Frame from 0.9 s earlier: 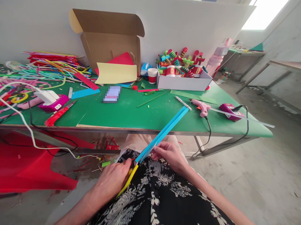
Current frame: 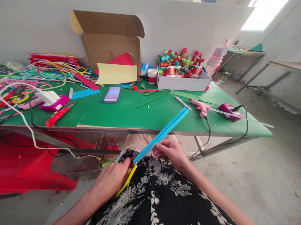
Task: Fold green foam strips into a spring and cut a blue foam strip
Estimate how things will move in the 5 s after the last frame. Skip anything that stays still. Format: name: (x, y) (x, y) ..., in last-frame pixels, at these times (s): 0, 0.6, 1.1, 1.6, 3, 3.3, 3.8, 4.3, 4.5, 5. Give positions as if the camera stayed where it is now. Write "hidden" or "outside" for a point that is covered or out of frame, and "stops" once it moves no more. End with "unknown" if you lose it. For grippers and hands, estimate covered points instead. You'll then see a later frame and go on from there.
long blue foam strip: (162, 135) (160, 137) (160, 137) (159, 138) (159, 138) (157, 140) (157, 141) stops

